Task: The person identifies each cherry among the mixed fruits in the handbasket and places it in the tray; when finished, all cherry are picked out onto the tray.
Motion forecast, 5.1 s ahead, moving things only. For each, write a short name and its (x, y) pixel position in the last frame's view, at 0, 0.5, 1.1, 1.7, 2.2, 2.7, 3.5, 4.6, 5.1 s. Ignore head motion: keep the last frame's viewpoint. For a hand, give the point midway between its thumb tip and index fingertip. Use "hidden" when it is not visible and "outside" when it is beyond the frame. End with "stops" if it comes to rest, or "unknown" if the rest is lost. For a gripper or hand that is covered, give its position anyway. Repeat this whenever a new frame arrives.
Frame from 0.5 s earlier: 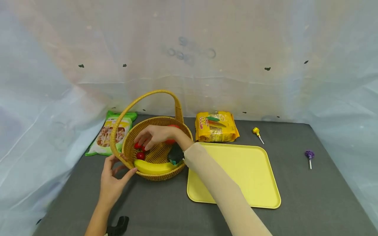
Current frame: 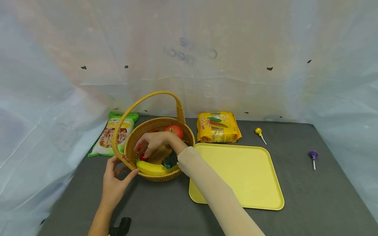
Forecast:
red cherry: (144, 157) (144, 158) (151, 141) (206, 141) (205, 149) stops
right hand: (135, 154) (137, 161) (146, 144) (200, 145) (199, 151) (200, 155) (201, 146) (134, 148) (132, 158)

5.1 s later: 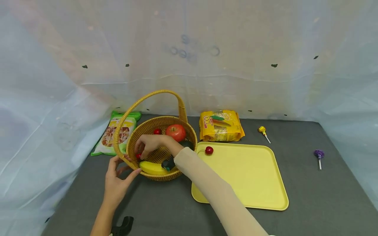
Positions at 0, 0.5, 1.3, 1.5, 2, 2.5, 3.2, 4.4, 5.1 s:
red cherry: (139, 157) (140, 154) (209, 143) (224, 150) (228, 152) stops
right hand: (134, 158) (136, 158) (203, 147) (217, 151) (224, 154) (223, 153) (222, 144) (142, 144) (147, 153)

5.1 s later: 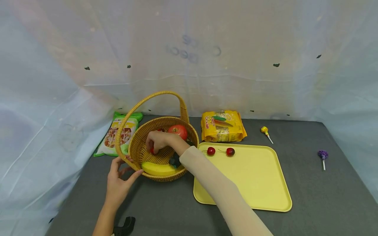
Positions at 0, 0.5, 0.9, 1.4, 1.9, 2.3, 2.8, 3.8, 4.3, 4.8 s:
red cherry: (154, 151) (162, 139) (223, 141) (252, 154) stops
right hand: (149, 153) (158, 142) (217, 145) (247, 156) (247, 156) (246, 152) (206, 141) (140, 142) (141, 143) (143, 146)

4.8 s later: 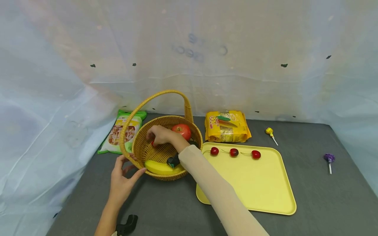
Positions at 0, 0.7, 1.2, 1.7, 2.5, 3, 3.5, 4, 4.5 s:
red cherry: (154, 144) (155, 153) (153, 155) (156, 144) (220, 173) stops
right hand: (147, 144) (150, 149) (148, 157) (151, 148) (215, 176) (212, 180) (214, 169) (160, 141) (143, 146)

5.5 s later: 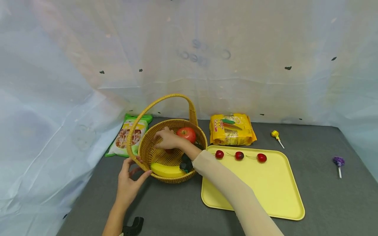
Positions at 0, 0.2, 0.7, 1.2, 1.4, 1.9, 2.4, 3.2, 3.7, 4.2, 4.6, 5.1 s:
red cherry: hidden hidden hidden hidden (158, 150) (157, 148) (206, 150) (245, 173) (245, 177) stops
right hand: (151, 144) (148, 145) (146, 139) (149, 153) (152, 159) (151, 155) (202, 151) (240, 174) (239, 178) (238, 179) (215, 164) (161, 159)

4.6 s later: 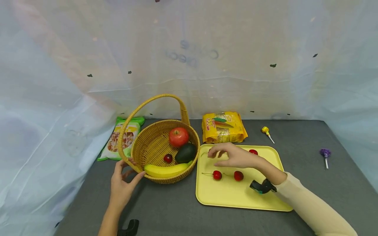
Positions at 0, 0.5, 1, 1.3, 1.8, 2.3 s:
dark red cherry: (168, 159) hidden hidden hidden (165, 150) hidden
right hand: (208, 162) (154, 160) (157, 166) (160, 168) (161, 154) unknown

